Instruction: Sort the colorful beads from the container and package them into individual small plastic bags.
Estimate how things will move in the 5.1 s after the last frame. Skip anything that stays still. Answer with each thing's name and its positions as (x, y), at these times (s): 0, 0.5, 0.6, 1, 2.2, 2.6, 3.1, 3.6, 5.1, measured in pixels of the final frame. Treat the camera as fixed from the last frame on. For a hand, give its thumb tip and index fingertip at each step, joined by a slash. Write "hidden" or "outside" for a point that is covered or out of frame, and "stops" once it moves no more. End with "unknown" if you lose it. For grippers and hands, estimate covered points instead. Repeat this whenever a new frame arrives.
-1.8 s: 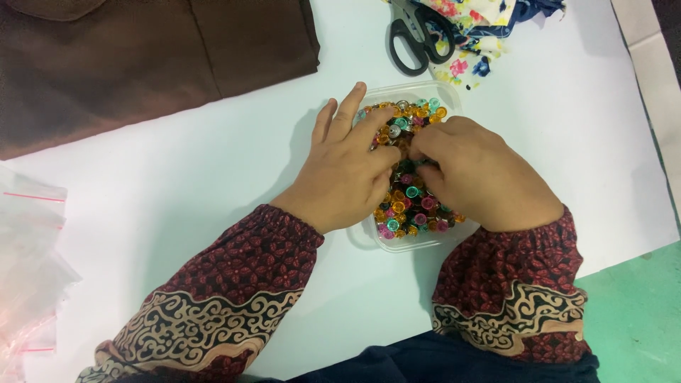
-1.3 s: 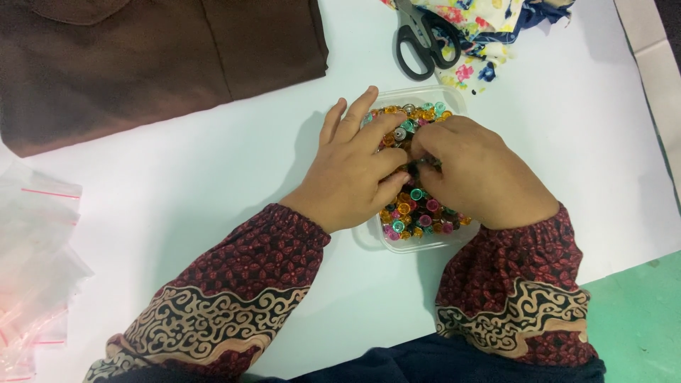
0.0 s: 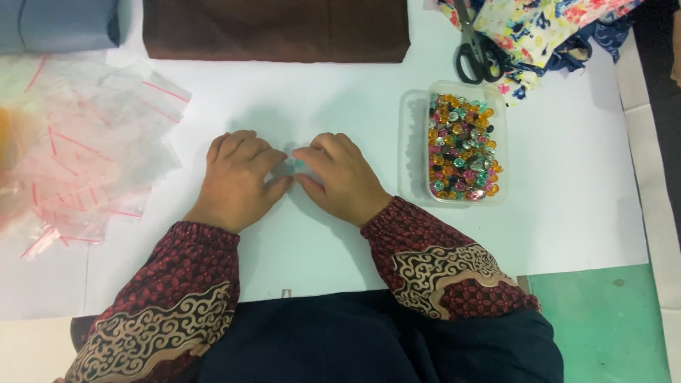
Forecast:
teal bead: hidden hidden hidden hidden hidden (440, 157) (310, 163) stops
left hand: (284, 178)/(281, 159) (431, 173)/(435, 164) (460, 168)/(465, 158) (461, 164)/(461, 157) (465, 146)/(464, 157) (411, 171)/(412, 180) (272, 148)/(272, 148) (281, 156)/(279, 149) (463, 166)/(461, 168)
right hand: (300, 174)/(296, 160) (504, 132)/(499, 122) (492, 164)/(491, 138) (479, 153)/(480, 146) (489, 164)/(476, 157) (433, 158)/(433, 147) (303, 170)/(306, 160) (305, 171)/(307, 152) (477, 141)/(469, 132)

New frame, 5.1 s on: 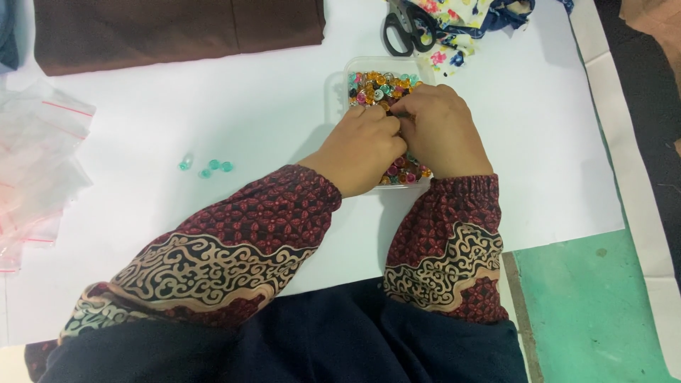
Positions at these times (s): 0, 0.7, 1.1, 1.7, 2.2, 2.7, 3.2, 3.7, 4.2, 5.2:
teal bead: hidden hidden hidden hidden (209, 186) (199, 197) (194, 192) stops
teal bead: hidden hidden hidden hidden hidden hidden hidden (418, 156) (420, 149) (188, 139)
left hand: (392, 150)/(390, 153) (396, 148)/(397, 148) (388, 147)/(390, 155) (250, 220)/(257, 213) (194, 192)/(199, 184) (192, 202)/(186, 188) (269, 206)/(271, 206) (368, 163)/(363, 170) (368, 160)/(367, 167) (140, 146)/(137, 145)
right hand: (404, 121)/(395, 113) (412, 104)/(400, 93) (412, 102)/(400, 95) (301, 147)/(291, 140) (212, 188)/(204, 191) (210, 193)/(215, 198) (363, 127)/(352, 125) (429, 163)/(416, 149) (420, 157)/(413, 142) (192, 142)/(188, 134)

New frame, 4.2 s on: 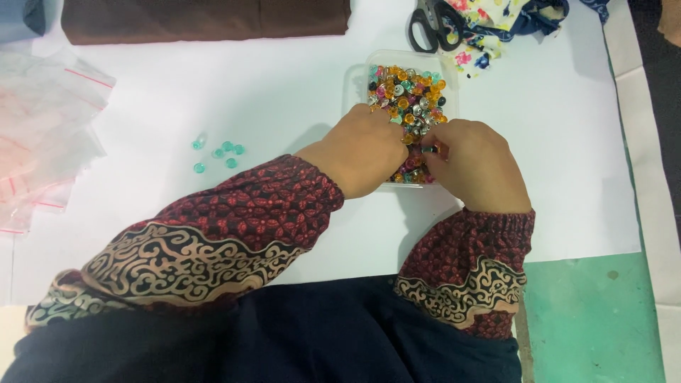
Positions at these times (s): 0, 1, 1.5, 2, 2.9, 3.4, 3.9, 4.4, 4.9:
teal bead: hidden (154, 117) (192, 153) (191, 150) hidden hidden hidden hidden hidden
teal bead: (432, 149) (200, 119) (216, 148) (222, 151) hidden hidden hidden hidden hidden
left hand: (377, 155)/(376, 162) (153, 121)/(150, 119) (192, 152)/(191, 154) (182, 149)/(195, 144) (199, 142)/(209, 141) (398, 92)/(407, 74) (378, 90)/(373, 54) (374, 94)/(376, 56) (372, 92)/(377, 55)
right hand: (431, 157)/(425, 141) (204, 121)/(201, 113) (218, 151)/(214, 141) (233, 142)/(216, 140) (268, 138)/(251, 118) (474, 63)/(457, 57) (467, 72)/(464, 53) (405, 103)/(389, 94) (402, 90)/(382, 73)

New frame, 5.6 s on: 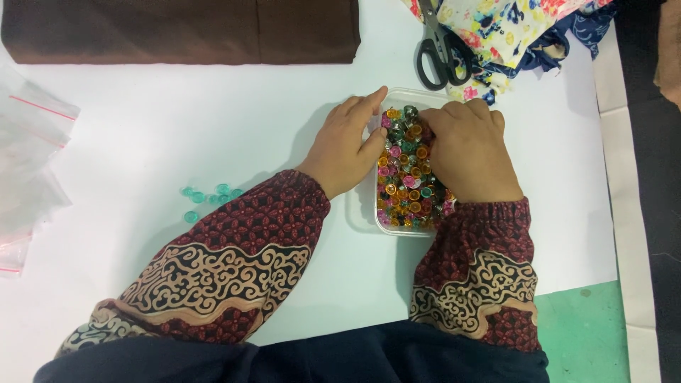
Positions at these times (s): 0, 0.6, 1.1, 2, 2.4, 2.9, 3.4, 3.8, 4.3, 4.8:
teal bead: hidden hidden hidden (384, 132) (209, 167) (174, 169) (187, 178) (192, 180) (197, 187) hidden
teal bead: hidden hidden hidden (424, 140) (335, 205) (233, 171) (231, 186) (227, 187) (228, 194) hidden
left hand: (378, 132)/(384, 91) (381, 132)/(395, 101) (380, 136)/(386, 127) (384, 139)/(382, 124) (210, 173)/(201, 164) (175, 175)/(173, 166) (175, 177)/(188, 178) (170, 175)/(193, 178) (174, 179)/(199, 182) (173, 173)/(195, 165)
right hand: (443, 134)/(426, 121) (416, 152)/(409, 141) (412, 151)/(410, 141) (426, 141)/(435, 152) (336, 205)/(343, 200) (238, 173)/(234, 166) (246, 180)/(221, 175) (240, 186)/(222, 178) (232, 209)/(221, 183) (225, 181)/(224, 155)

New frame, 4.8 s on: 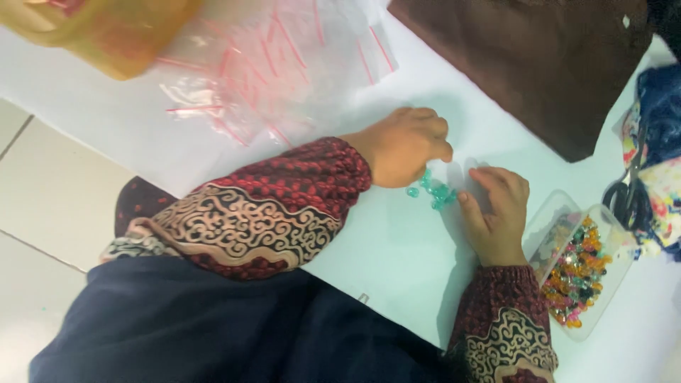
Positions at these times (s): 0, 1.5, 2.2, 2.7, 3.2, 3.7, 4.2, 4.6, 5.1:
small clear zip bag with red strip: hidden (320, 74) (518, 150) (484, 175) (482, 189) (493, 193) (511, 199) (496, 198) (488, 197)
left hand: (424, 158)/(444, 163) (300, 170)/(308, 126) (516, 146)/(501, 156) (486, 167)/(469, 167) (482, 180)/(462, 179) (481, 189)/(466, 181) (495, 178)/(531, 149) (478, 202)/(545, 180) (476, 209)/(521, 177)
right hand: (461, 191)/(472, 173) (337, 83)/(333, 91) (523, 206)/(537, 200) (506, 192)/(520, 185) (499, 196)/(500, 200) (499, 206)/(502, 203) (529, 202)/(528, 209) (506, 209)/(502, 215) (526, 209)/(515, 203)

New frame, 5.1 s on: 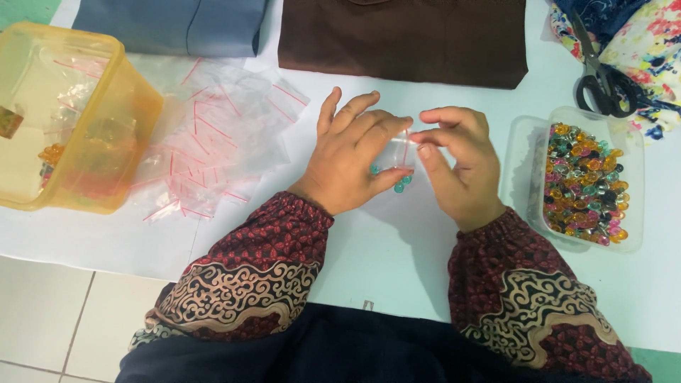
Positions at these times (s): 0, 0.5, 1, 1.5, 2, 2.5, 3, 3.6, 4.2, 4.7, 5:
small clear zip bag with red strip: (395, 152) (356, 109) (370, 119) (393, 149) (396, 149) (370, 117) (375, 121) (390, 149) (371, 121) stops
left hand: (406, 169)/(409, 120) (377, 126)/(361, 81) (393, 143)/(373, 91) (410, 177)/(407, 126) (417, 177)/(413, 123) (385, 133)/(381, 95) (388, 140)/(387, 99) (406, 176)/(402, 124) (394, 152)/(380, 96) (382, 156)/(378, 101) (384, 151)/(378, 99)
right hand: (423, 144)/(414, 144) (412, 186)/(403, 178) (410, 181)/(414, 184) (437, 138)/(437, 138) (428, 143)/(426, 143) (406, 179)/(387, 166) (400, 178)/(387, 175) (440, 137)/(441, 136) (434, 144)/(430, 134) (386, 201)/(384, 187) (396, 194)/(388, 191)

